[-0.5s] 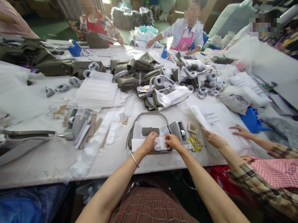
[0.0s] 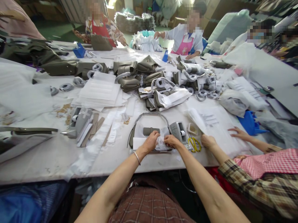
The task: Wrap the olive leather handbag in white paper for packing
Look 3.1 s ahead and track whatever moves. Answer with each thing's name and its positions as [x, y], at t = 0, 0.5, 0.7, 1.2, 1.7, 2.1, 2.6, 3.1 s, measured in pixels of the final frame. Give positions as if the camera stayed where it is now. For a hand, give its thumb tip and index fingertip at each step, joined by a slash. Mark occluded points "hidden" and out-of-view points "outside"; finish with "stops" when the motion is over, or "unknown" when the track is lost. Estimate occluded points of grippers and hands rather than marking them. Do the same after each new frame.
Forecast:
left hand: [156, 144]/[160, 137] [151, 144]/[149, 140] [152, 143]/[150, 141] [144, 141]/[144, 137] [136, 146]/[136, 137] [133, 146]/[135, 138] [132, 143]/[135, 138] [130, 150]/[135, 142]
right hand: [164, 143]/[164, 142] [167, 141]/[167, 140] [163, 136]/[162, 133] [151, 148]/[150, 138] [145, 150]/[147, 139] [145, 151]/[146, 140] [144, 150]/[143, 140] [143, 150]/[143, 140]

